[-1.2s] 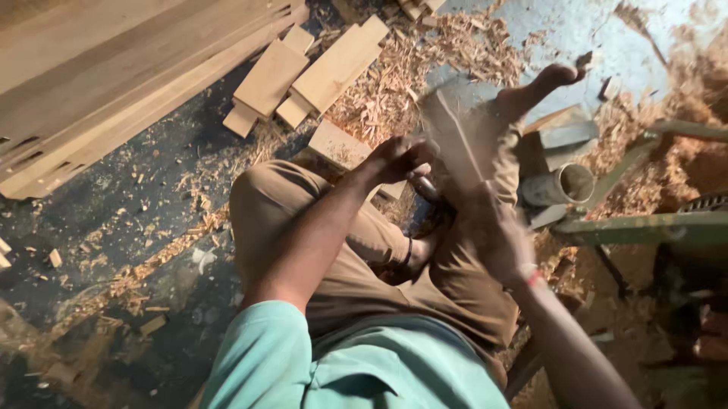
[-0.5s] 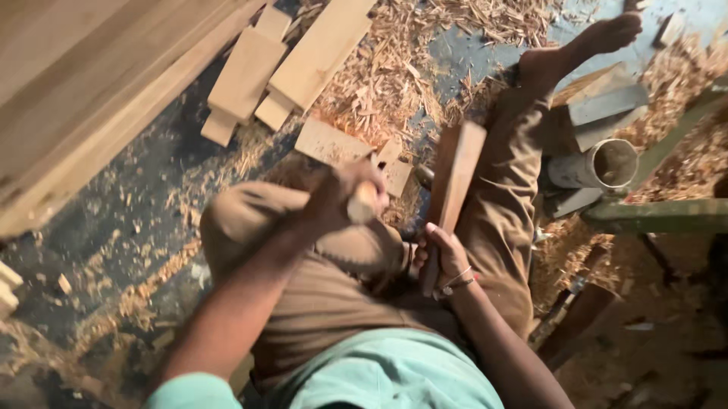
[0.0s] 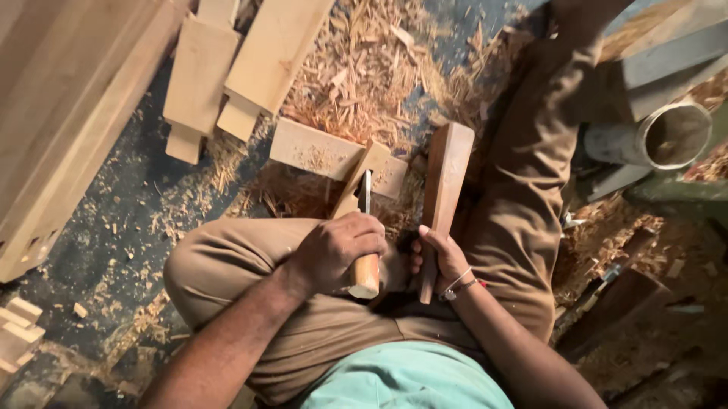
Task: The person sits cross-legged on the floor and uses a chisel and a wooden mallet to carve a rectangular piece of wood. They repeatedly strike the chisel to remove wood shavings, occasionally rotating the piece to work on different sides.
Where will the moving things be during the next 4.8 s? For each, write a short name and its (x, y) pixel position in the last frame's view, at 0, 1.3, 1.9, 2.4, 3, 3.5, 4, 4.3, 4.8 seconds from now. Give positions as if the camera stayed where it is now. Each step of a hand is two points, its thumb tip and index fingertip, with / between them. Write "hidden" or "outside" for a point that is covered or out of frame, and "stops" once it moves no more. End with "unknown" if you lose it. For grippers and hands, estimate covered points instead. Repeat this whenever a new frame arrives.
wooden-handled chisel: (365, 241) (387, 173) (435, 128) (432, 118) (437, 117) (427, 121) (386, 115) (415, 120) (413, 120)
wooden mallet: (442, 202) (650, 164) outside (695, 95) outside (615, 83) outside outside (561, 119)
left hand: (379, 266)/(379, 252) (401, 187)/(402, 163) (441, 134)/(447, 126) (443, 128)/(451, 120) (450, 112)/(456, 118) (443, 131)/(444, 128) (416, 124)/(402, 118) (428, 131)/(420, 129) (431, 136)/(430, 123)
right hand: (423, 230)/(424, 236) (528, 240)/(556, 204) (604, 282)/(683, 226) (560, 249)/(619, 213) (605, 240)/(628, 221) (553, 201)/(606, 178) outside (673, 326)/(696, 308) (517, 236)/(564, 203)

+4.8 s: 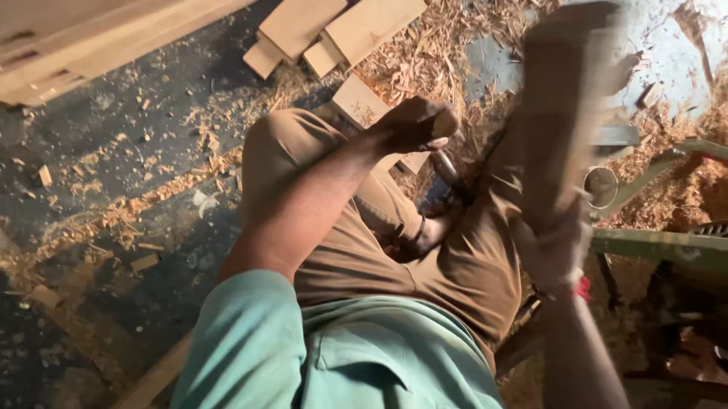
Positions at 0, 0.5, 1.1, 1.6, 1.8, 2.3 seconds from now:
wooden-handled chisel: (439, 125) (438, 137) (443, 129) (457, 122) stops
wooden mallet: (561, 131) (596, 127) (647, 154) (669, 197) (556, 114) (522, 125)
left hand: (451, 139)/(449, 133) (449, 144)/(452, 138) (456, 135)/(452, 131) (467, 127)/(465, 124) (475, 127)/(465, 125) (464, 129)/(468, 120)
right hand: (511, 216)/(549, 194) (521, 218)/(561, 195) (509, 210)/(545, 196) (521, 199)/(553, 184) (516, 193)/(549, 183) (497, 201)/(533, 186)

